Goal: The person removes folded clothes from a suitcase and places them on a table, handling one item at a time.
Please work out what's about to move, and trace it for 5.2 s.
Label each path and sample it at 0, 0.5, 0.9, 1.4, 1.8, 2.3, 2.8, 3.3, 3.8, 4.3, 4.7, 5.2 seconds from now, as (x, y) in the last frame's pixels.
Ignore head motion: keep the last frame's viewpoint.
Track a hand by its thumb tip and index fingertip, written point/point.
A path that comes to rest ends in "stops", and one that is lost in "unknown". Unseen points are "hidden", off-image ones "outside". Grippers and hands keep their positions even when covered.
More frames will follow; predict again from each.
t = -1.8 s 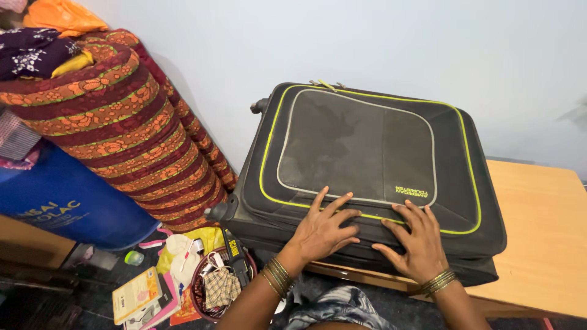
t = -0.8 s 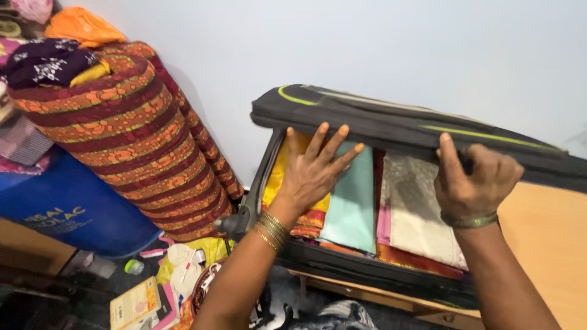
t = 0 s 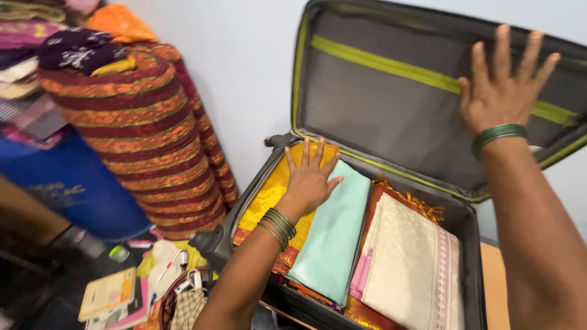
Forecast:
dark grey suitcase lid with lime trim: (427, 96) (416, 99) (423, 104) (419, 122) stops
folded cream saree with pink border: (411, 266) (411, 266) (411, 266) (411, 266) (411, 266) (420, 289) (403, 264) (389, 255) (397, 258) (438, 254) (545, 287) outside
left hand: (342, 179)/(338, 151) (333, 210)/(321, 181) (331, 213)/(323, 184) (365, 239)/(352, 206) (391, 279)/(364, 250) (397, 288)/(402, 274) (381, 260)/(384, 243) (360, 244)/(355, 232) (361, 247)/(360, 222) (391, 252)/(390, 220) (487, 280)/(482, 244) (523, 324)/(496, 280)
right hand: (461, 81)/(476, 47) (485, 82)/(504, 65) (457, 136)/(464, 116) (391, 236)/(397, 215) (392, 266)/(401, 244) (400, 279)/(408, 260) (446, 276)/(450, 275) (428, 274)/(414, 278) (437, 280)/(420, 274) (476, 291)/(475, 265) outside outside

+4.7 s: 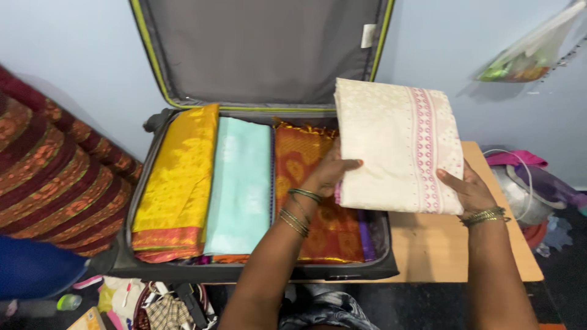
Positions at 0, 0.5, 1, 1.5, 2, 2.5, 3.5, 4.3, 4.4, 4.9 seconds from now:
folded cream saree with pink border: (399, 148) (449, 175) (426, 195) (418, 194) (421, 200) stops
left hand: (362, 163)/(356, 135) (411, 184)/(389, 160) (413, 196)/(395, 176) (399, 175)/(395, 158) (276, 169)/(265, 154) (274, 190)/(261, 175) (302, 206)/(280, 179) (304, 203)/(289, 184) (304, 203)/(290, 183) (296, 195)/(285, 182)
right hand: (438, 173)/(438, 148) (481, 198)/(483, 179) (448, 210)/(450, 196) (436, 209)/(451, 198) (398, 160)/(404, 149) (295, 193)/(299, 180) (344, 183)/(361, 179) (341, 182)/(358, 175) (341, 180)/(356, 176) (340, 180)/(349, 187)

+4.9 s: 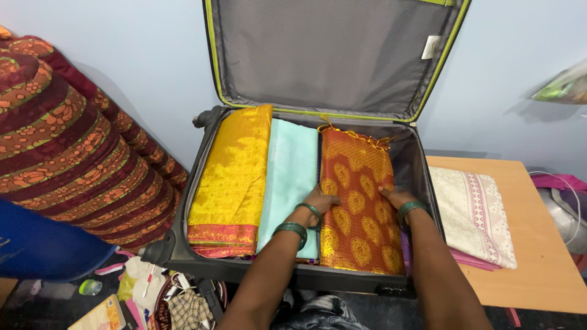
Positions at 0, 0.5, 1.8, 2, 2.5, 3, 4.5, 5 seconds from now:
folded rust saree with gold paisleys: (359, 200) (359, 200) (357, 191) (361, 189) (443, 149) (521, 203) (478, 214) (478, 214)
left hand: (340, 200)/(326, 186) (341, 205)/(318, 182) (334, 192)/(328, 176) (333, 189)/(330, 172) (403, 161)/(400, 138) (490, 199)/(473, 176) (369, 180)/(360, 171) (264, 190)/(247, 157)
right hand: (378, 188)/(385, 196) (378, 193)/(397, 198) (376, 183)/(390, 173) (383, 179)/(388, 168) (474, 149)/(477, 132) (552, 196)/(549, 189) (449, 172)/(458, 157) (323, 187)/(320, 180)

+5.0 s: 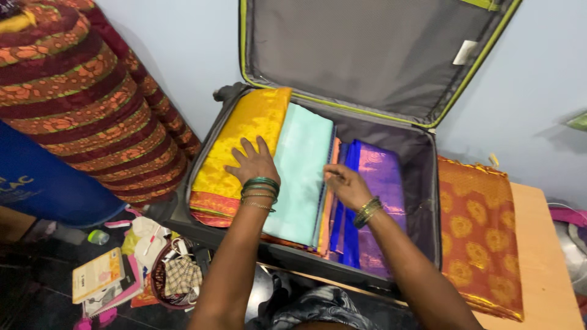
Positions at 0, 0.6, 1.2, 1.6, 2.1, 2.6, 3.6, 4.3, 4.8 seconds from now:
folded yellow saree with red border: (240, 154) (242, 152) (249, 155) (266, 160) (267, 144) (400, 156) (477, 231) stops
left hand: (268, 171)/(257, 137) (263, 153)/(249, 140) (253, 148)/(238, 136) (243, 158)/(242, 167) (228, 149)/(244, 139) (361, 172)/(368, 151) (452, 226)/(430, 192) (464, 288)/(467, 240) (457, 284)/(461, 240)
right hand: (326, 179)/(325, 172) (269, 148)/(267, 158) (271, 156)/(271, 151) (296, 156)/(288, 151) (301, 151)/(295, 135) (434, 174)/(436, 143) (506, 236)/(506, 217) (453, 220)/(457, 200) (451, 218)/(453, 199)

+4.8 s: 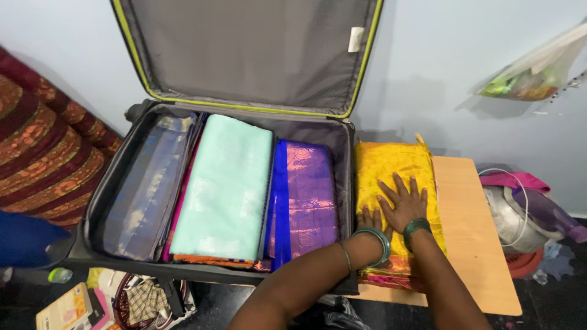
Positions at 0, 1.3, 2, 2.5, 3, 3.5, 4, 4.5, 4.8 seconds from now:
folded mint green saree: (226, 188) (223, 187) (227, 179) (324, 173) (410, 204) (395, 207) (390, 207) stops
left hand: (388, 265)/(391, 220) (217, 182)/(193, 169) (224, 175)/(204, 160) (311, 172)/(289, 148) (383, 201)/(360, 169) (400, 253)/(389, 209) (396, 263)/(395, 226) (292, 203)/(283, 193) (293, 208)/(275, 192)
right hand: (379, 200)/(381, 181) (258, 186)/(270, 194) (261, 174)/(269, 163) (363, 169)/(371, 156) (437, 197)/(443, 193) (418, 201)/(433, 200) (412, 196)/(416, 178) (374, 177)/(371, 163) (322, 178)/(319, 174)

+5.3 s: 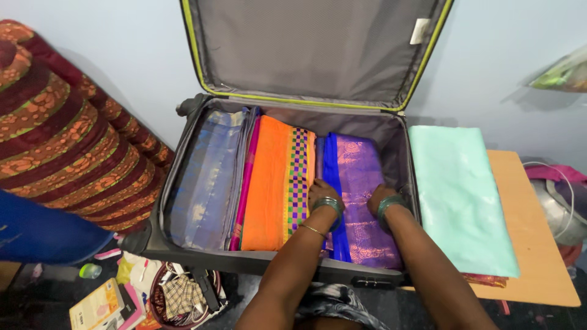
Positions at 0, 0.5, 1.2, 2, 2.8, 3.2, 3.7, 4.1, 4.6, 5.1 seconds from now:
folded purple saree with blue border: (358, 200) (357, 198) (356, 194) (346, 160) (481, 194) (478, 200) (470, 200) stops
left hand: (340, 202)/(313, 180) (343, 199)/(313, 180) (341, 194)/(325, 179) (332, 158)/(323, 135) (449, 176)/(438, 160) (455, 202)/(430, 163) (494, 269)/(470, 207) (481, 268)/(463, 210) (436, 208)/(422, 199) (257, 182)/(242, 153)
right hand: (373, 197)/(385, 188) (372, 200)/(389, 185) (369, 197)/(384, 182) (378, 166)/(360, 155) (510, 192)/(509, 178) (495, 196)/(495, 185) (452, 188)/(451, 164) (440, 181)/(440, 160) (439, 175)/(439, 156) (387, 162)/(385, 151)

